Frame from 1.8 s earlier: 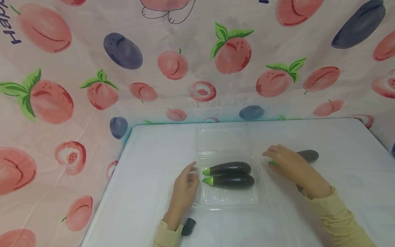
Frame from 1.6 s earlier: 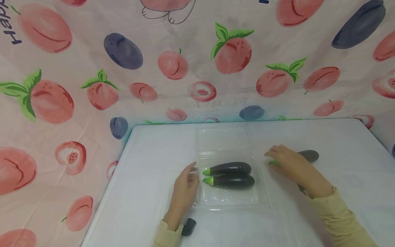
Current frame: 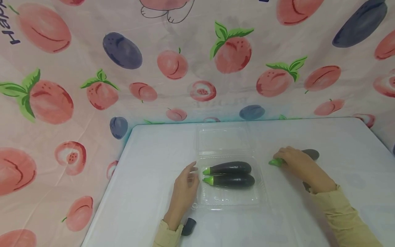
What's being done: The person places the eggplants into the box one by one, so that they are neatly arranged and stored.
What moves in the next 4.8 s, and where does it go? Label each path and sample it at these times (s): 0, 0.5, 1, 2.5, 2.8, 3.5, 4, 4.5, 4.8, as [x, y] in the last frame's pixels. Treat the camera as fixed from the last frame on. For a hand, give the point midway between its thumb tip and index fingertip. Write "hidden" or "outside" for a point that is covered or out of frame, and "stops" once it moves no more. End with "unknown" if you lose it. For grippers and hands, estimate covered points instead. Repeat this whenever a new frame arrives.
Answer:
dark purple eggplant with green stem: [296, 158] [296, 158] [295, 160] [284, 162] [280, 163] [269, 165] [260, 165] [253, 167] [250, 168]
right hand: [279, 162] [279, 162] [278, 162] [269, 159] [265, 160] [253, 162] [245, 161] [240, 163] [236, 164]

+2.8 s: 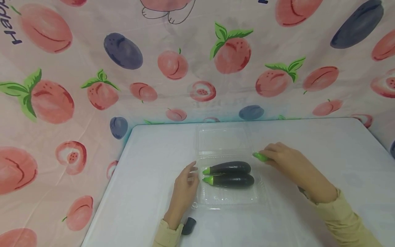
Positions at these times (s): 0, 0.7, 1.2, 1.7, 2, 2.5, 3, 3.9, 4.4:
dark purple eggplant with green stem: [280, 163] [268, 164] [259, 164] [253, 166] [250, 167] [244, 169] [240, 171] [235, 176] [234, 178]
right hand: [264, 159] [253, 161] [244, 160] [239, 162] [236, 164] [230, 166] [227, 166] [221, 174] [220, 176]

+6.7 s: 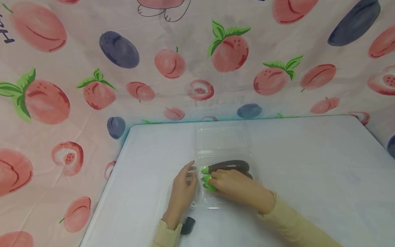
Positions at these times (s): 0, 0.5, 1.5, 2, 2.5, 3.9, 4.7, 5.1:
left hand: [197, 167] [196, 167] [197, 167] [197, 167] [197, 166] [191, 156] [193, 148] [192, 148]
right hand: [215, 190] [213, 190] [213, 192] [214, 191] [216, 185] [234, 160] [244, 148] [246, 144]

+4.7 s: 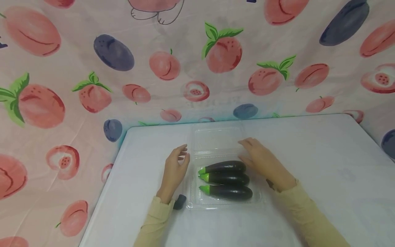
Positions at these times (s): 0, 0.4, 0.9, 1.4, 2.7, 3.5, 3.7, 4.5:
right hand: [240, 148] [242, 144] [245, 143] [245, 143] [246, 142] [250, 138] stops

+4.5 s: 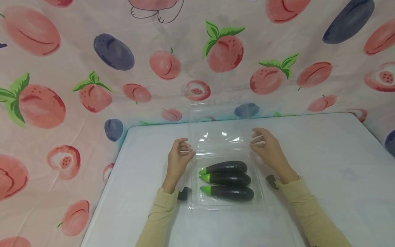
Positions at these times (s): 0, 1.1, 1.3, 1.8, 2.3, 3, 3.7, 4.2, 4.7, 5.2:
clear plastic clamshell box: [223, 161] [224, 164] [224, 164] [224, 167] [224, 171] [225, 176] [225, 177] stops
left hand: [192, 146] [192, 150] [192, 150] [193, 151] [192, 153] [189, 157] [190, 158] [191, 160] stops
right hand: [253, 137] [253, 141] [253, 142] [254, 146] [253, 148] [255, 154] [258, 155] [257, 158] stops

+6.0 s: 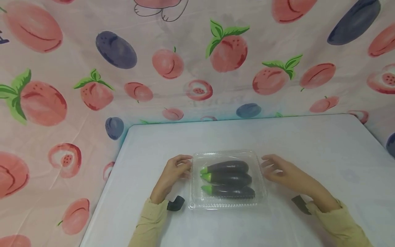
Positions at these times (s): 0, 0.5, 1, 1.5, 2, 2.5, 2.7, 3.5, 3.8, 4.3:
left hand: [193, 161] [193, 160] [193, 161] [191, 171] [191, 183] [192, 190] [193, 192] [193, 194] stops

